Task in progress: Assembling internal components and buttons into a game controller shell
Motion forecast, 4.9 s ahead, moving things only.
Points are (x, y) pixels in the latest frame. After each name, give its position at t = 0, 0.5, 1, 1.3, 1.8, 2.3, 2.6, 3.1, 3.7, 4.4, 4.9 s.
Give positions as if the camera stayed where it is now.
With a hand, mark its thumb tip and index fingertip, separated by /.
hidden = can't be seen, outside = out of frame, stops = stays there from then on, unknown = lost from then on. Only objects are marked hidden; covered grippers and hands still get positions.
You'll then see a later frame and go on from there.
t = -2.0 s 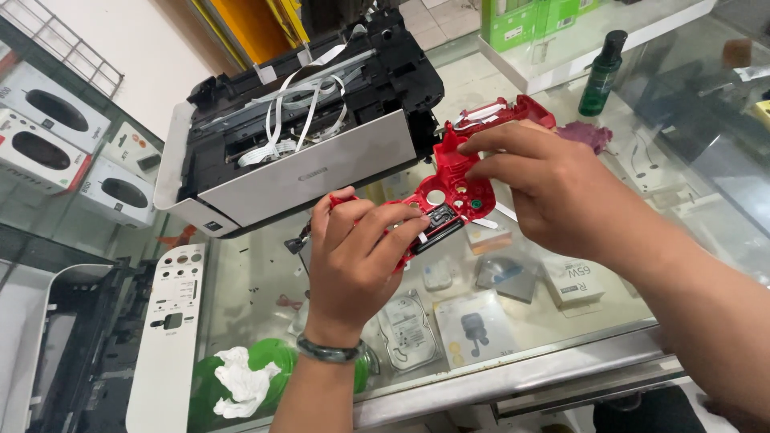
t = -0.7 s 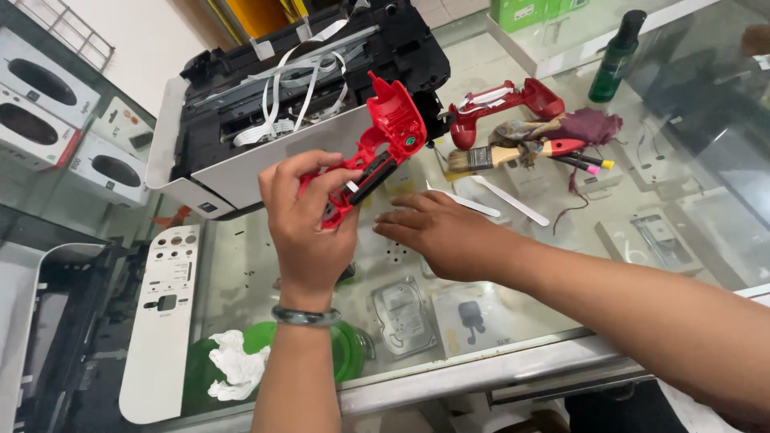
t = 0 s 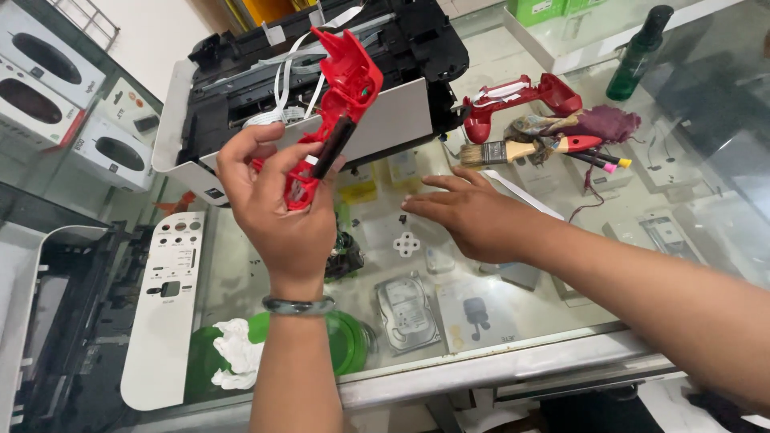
red controller front shell: (325, 130) (298, 127) (325, 131) (375, 151) (428, 175) (461, 187) (464, 194) (465, 197) (462, 188) stops
pink controller button: hidden hidden hidden hidden (546, 81) hidden hidden hidden (497, 189) (496, 185) (495, 182)
left hand: (339, 151)/(317, 143) (286, 154)/(300, 147) (313, 150)/(323, 152) (355, 165)/(365, 168) (389, 185)/(415, 189) (444, 199)/(449, 201) (441, 196)/(454, 204) (433, 200)/(451, 207) (438, 204)/(448, 203) (442, 202)/(446, 199) (434, 199)/(444, 198)
right hand: (463, 224)/(405, 207) (342, 197)/(352, 183) (331, 170)/(327, 180) (378, 181)/(375, 176) (557, 87)/(567, 74) (514, 169)/(492, 174) (510, 182)/(497, 185) (510, 182)/(497, 189) (551, 153)/(500, 177) (531, 155)/(499, 176) (531, 152)/(514, 174)

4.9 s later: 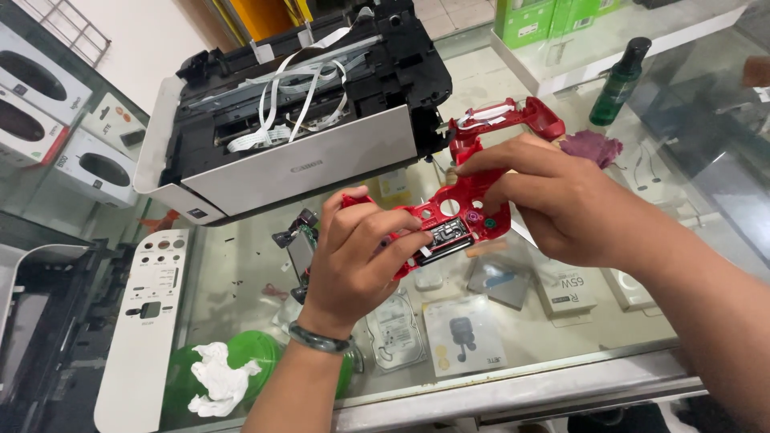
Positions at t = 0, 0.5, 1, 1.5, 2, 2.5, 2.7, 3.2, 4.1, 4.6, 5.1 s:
red controller front shell: (438, 219) (438, 218) (439, 219) (440, 221) (440, 221) (370, 182) (374, 185) (379, 197) (407, 216) (422, 215) (423, 220)
pink controller button: (473, 218) (472, 217) (474, 218) (475, 220) (477, 222) (401, 168) (405, 171) (411, 188) (445, 211) (458, 212) (460, 218)
blue controller button: hidden hidden hidden hidden hidden hidden hidden hidden hidden (491, 143) (482, 161)
left hand: (413, 233)/(423, 232) (411, 229)/(424, 231) (413, 231)/(426, 232) (414, 236)/(428, 235) (411, 232)/(426, 233) (348, 193)/(362, 198) (354, 196)/(365, 201) (358, 205)/(366, 210) (384, 224)/(397, 232) (390, 224)/(409, 228) (409, 240)/(412, 235)
right hand: (509, 188)/(493, 209) (512, 193)/(470, 199) (513, 197)/(466, 209) (521, 197)/(468, 218) (518, 192)/(482, 207) (486, 173)/(472, 175) (474, 185)/(463, 186) (432, 181)/(430, 171) (443, 206)/(439, 174) (493, 154)/(494, 134) (476, 205)/(462, 200)

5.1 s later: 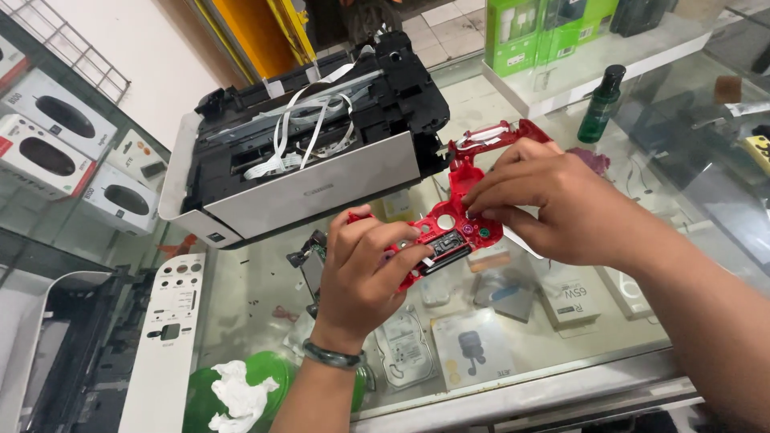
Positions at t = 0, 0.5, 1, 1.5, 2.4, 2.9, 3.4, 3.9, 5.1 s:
red controller front shell: (433, 232) (434, 230) (433, 229) (433, 228) (405, 215) (414, 221) (452, 245) (467, 268) (465, 263)
pink controller button: (467, 229) (467, 224) (466, 225) (466, 224) (437, 208) (446, 215) (486, 243) hidden hidden
blue controller button: (484, 177) (477, 193) (470, 209) (469, 209) (441, 195) (451, 200) (492, 230) hidden hidden
left hand: (422, 251)/(424, 246) (408, 241)/(423, 243) (396, 243)/(422, 243) (396, 242)/(421, 242) (386, 230)/(386, 234) (387, 232)/(400, 241) (442, 271)/(431, 258) (455, 267)/(461, 274) (453, 261)/(459, 273)
right hand: (481, 217)/(468, 212) (499, 198)/(461, 210) (508, 192)/(476, 215) (517, 173)/(481, 195) (428, 252)/(423, 248) (428, 257)/(417, 261) (511, 169)/(506, 172) (470, 252)/(475, 255) (491, 256)/(480, 257)

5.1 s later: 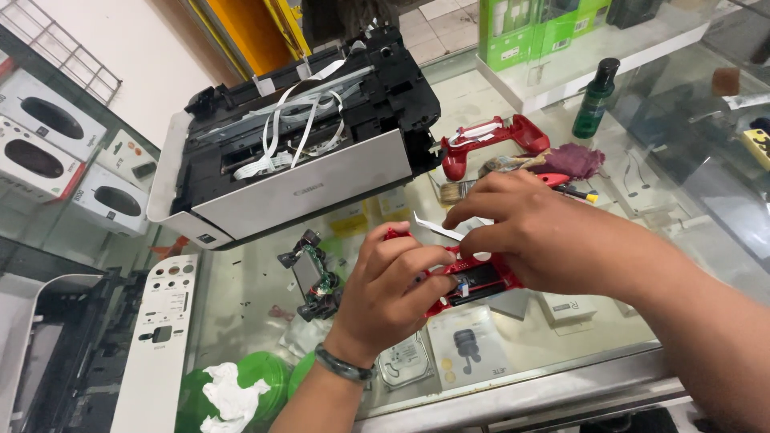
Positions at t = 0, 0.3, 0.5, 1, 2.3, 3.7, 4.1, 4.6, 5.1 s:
red controller front shell: (455, 267) (454, 268) (464, 261) (460, 267) (448, 264) (418, 211) (385, 237) (394, 248) (399, 250)
pink controller button: hidden hidden hidden hidden hidden (439, 237) (402, 262) (418, 279) (421, 281)
blue controller button: hidden hidden hidden hidden hidden (460, 231) (418, 260) (432, 274) (435, 277)
small round home button: hidden hidden (458, 253) (464, 256) hidden (422, 202) (388, 230) (397, 240) (402, 242)
left hand: (442, 265)/(449, 278) (445, 268)/(449, 276) (443, 269)/(445, 276) (451, 270)/(454, 282) (452, 267)/(449, 276) (387, 252)/(364, 193) (318, 227)/(380, 200) (329, 238)/(405, 220) (333, 244)/(411, 225)
right hand: (483, 259)/(472, 260) (491, 258)/(468, 257) (505, 221)/(467, 230) (476, 245)/(468, 247) (480, 237)/(461, 252) (470, 194)/(460, 207) (475, 187)/(443, 218) (471, 243)/(465, 241) (478, 225)/(472, 215)

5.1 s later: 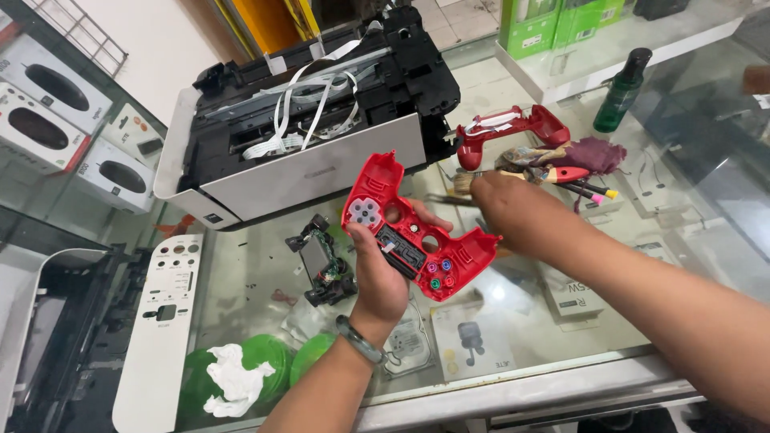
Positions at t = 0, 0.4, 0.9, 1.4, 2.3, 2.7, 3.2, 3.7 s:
metal tweezers: (455, 200) (474, 150) (465, 181) (451, 201) (442, 226) (442, 227) (444, 230) (447, 231)
left hand: (344, 226)/(423, 210) (344, 225)/(417, 210) (342, 225)/(414, 208) (348, 229)/(416, 210) (357, 232)/(425, 217) (360, 236)/(426, 218) (367, 240)/(427, 217) (372, 243)/(424, 216)
right hand: (488, 215)/(483, 204) (504, 156)/(506, 152) (492, 182)/(484, 177) (469, 219)/(464, 190) (462, 233)/(449, 226) (464, 233)/(449, 222) (471, 238)/(450, 227) (465, 240)/(459, 237)

